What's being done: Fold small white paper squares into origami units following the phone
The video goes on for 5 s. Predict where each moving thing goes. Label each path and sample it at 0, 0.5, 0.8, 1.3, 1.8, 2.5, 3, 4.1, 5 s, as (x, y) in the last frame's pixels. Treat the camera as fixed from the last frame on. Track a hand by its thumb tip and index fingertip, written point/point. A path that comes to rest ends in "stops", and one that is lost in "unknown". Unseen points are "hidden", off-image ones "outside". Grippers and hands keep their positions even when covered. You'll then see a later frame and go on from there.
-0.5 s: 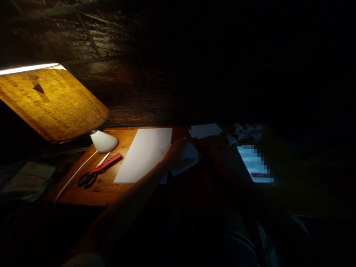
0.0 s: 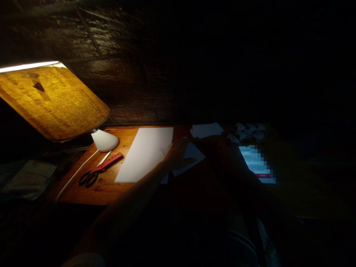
small knife: hidden (199, 150) (197, 146) (196, 142) (198, 143) (208, 134) (206, 135) (174, 131) (211, 111)
right hand: (218, 149)/(215, 147) (208, 146)/(206, 147) (207, 146)/(204, 146) (212, 145)/(210, 144) (213, 146)/(212, 144) (217, 141)/(214, 139) (216, 143)/(211, 139) (184, 131)/(182, 130) (219, 118)/(216, 115)

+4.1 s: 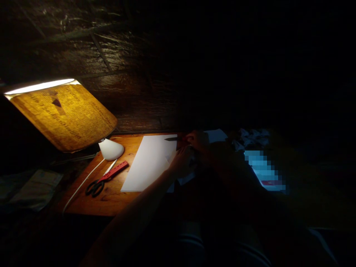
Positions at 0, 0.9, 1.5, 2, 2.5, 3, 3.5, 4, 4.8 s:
white paper square: (184, 165) (190, 165) (190, 165) (190, 165) (189, 165) (195, 144) (195, 142) (190, 141) (185, 144)
small knife: (178, 139) (215, 119) (215, 128) (215, 134) (207, 138) hidden hidden hidden (208, 136)
narrow white paper strip: hidden (215, 135) (216, 135) (202, 138) (201, 140) hidden hidden hidden hidden
right hand: (188, 138)/(185, 138) (222, 125)/(219, 123) (228, 125)/(224, 122) (217, 137)/(214, 135) (208, 140)/(206, 137) (203, 140)/(205, 145) (203, 142)/(209, 147) (202, 144)/(204, 139) (196, 148)/(197, 139)

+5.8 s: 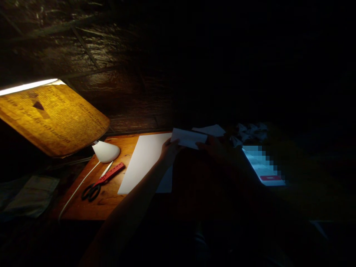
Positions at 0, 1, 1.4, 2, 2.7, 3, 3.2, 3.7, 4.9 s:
left hand: (181, 140)/(178, 139) (185, 143)/(181, 138) (186, 145)/(182, 140) (186, 146)/(183, 142) (185, 143)/(182, 137) (184, 142)/(181, 139) (184, 141)/(182, 141) (184, 142)/(181, 141) (182, 140)/(180, 142)
right hand: (195, 143)/(197, 140) (194, 145)/(195, 140) (196, 143)/(195, 140) (197, 143)/(196, 141) (198, 138)/(199, 144) (198, 138)/(199, 145) (199, 138)/(199, 143) (199, 137)/(200, 142) (199, 138)/(203, 145)

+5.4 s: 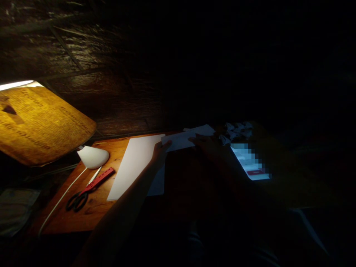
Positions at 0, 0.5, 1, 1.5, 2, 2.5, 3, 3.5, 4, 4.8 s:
white paper square: (179, 141) (179, 142) (189, 160) (187, 154) (191, 161) (190, 161) (189, 158) (187, 157) (186, 158) (184, 154)
left hand: (173, 141)/(172, 142) (173, 141)/(172, 143) (185, 156)/(179, 159) (178, 144)/(175, 151) (183, 148)/(178, 156) (182, 148)/(178, 155) (185, 151)/(179, 157) (186, 154)/(181, 160) unknown
right hand: (189, 138)/(193, 145) (189, 140)/(193, 144) (187, 151)/(186, 149) (184, 145)/(191, 149) (183, 142)/(193, 149) (182, 143)/(195, 149) (185, 141)/(191, 147) (187, 139)/(193, 147) (190, 137)/(193, 145) (183, 141)/(193, 149)

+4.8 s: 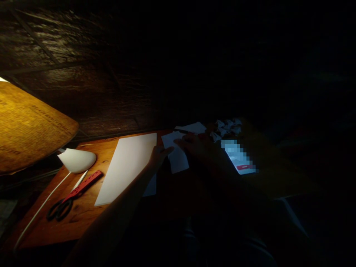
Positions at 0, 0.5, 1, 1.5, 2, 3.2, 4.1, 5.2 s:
white paper square: (175, 152) (173, 149) (173, 149) (171, 147) (167, 145) (163, 142) (160, 145) (168, 150)
left hand: (175, 148)/(172, 153) (172, 146)/(171, 149) (172, 145)/(171, 148) (170, 143)/(169, 145) (166, 141)/(167, 145) (161, 139)/(161, 144) (162, 140)/(158, 141) (170, 147)/(168, 144)
right hand: (174, 139)/(185, 148) (170, 144)/(181, 151) (170, 143)/(181, 150) (170, 144)/(180, 151) (170, 148)/(179, 152) (175, 145)/(179, 149) (175, 147)/(177, 151) (172, 146)/(176, 150)

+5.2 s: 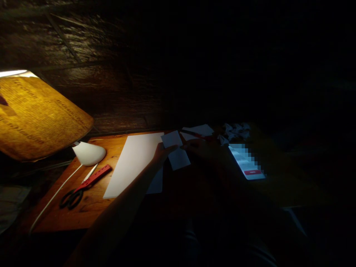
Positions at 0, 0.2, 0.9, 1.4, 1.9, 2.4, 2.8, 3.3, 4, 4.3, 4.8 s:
white paper square: (176, 150) (177, 151) (178, 155) (179, 157) (179, 157) (178, 158) (178, 158) (178, 158) (178, 155) (178, 155) (178, 152)
left hand: (178, 146)/(176, 144) (179, 148)/(176, 146) (182, 151)/(178, 144) (183, 154)/(181, 146) (182, 151)/(181, 148) (183, 153)/(182, 151) (182, 154)/(181, 152) (183, 153)/(181, 151) (182, 149)/(180, 149) (181, 149)/(180, 149) (180, 147)/(178, 149)

